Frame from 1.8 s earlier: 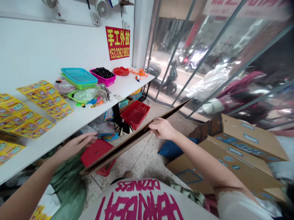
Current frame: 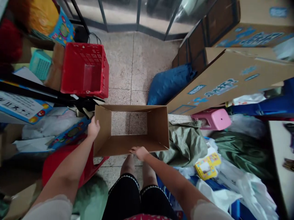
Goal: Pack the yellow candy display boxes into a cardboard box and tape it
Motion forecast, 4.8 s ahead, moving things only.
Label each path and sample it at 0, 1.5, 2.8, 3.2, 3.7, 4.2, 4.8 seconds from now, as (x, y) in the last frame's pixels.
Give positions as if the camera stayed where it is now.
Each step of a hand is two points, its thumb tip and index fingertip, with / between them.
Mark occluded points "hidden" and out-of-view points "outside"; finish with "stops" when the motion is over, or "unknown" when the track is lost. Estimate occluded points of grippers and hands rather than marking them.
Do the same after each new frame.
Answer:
brown cardboard box with blue print: (131, 130) (132, 126) (132, 123) (132, 124) (133, 123) (132, 119) (132, 118)
left hand: (99, 121)/(96, 116) (118, 132)/(119, 126) (120, 144)/(120, 144) (119, 141)/(120, 141) (118, 142)/(121, 142) (119, 139)/(122, 139) (115, 121)/(116, 119)

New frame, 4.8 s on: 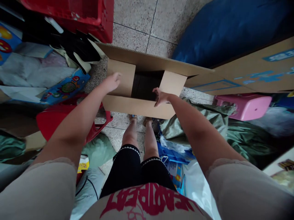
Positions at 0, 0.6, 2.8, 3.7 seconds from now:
brown cardboard box with blue print: (146, 84) (142, 83) (142, 90) (141, 90)
left hand: (120, 84)/(123, 82) (132, 111)/(132, 99) (118, 84)/(105, 82) (122, 93)/(109, 79)
right hand: (156, 106)/(153, 92) (150, 80)/(150, 67) (173, 96)/(179, 96) (166, 96)/(179, 94)

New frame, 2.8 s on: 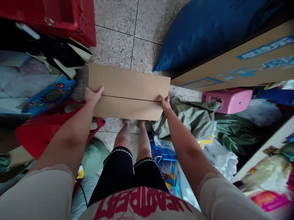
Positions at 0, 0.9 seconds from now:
left hand: (103, 89)/(90, 88) (108, 97)/(93, 85)
right hand: (160, 97)/(166, 96) (154, 97)/(166, 94)

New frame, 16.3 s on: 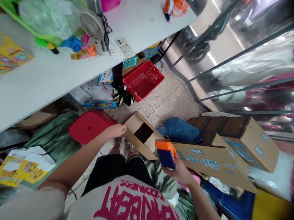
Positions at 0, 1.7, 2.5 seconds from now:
brown cardboard box with blue print: (142, 134) (139, 129) hidden
orange and blue tape dispenser: (166, 154) (132, 121) (134, 121)
left hand: (125, 130)/(125, 132) (130, 122)/(128, 121) unknown
right hand: (163, 167)/(167, 167) (133, 127)/(134, 125) (136, 127)/(137, 125)

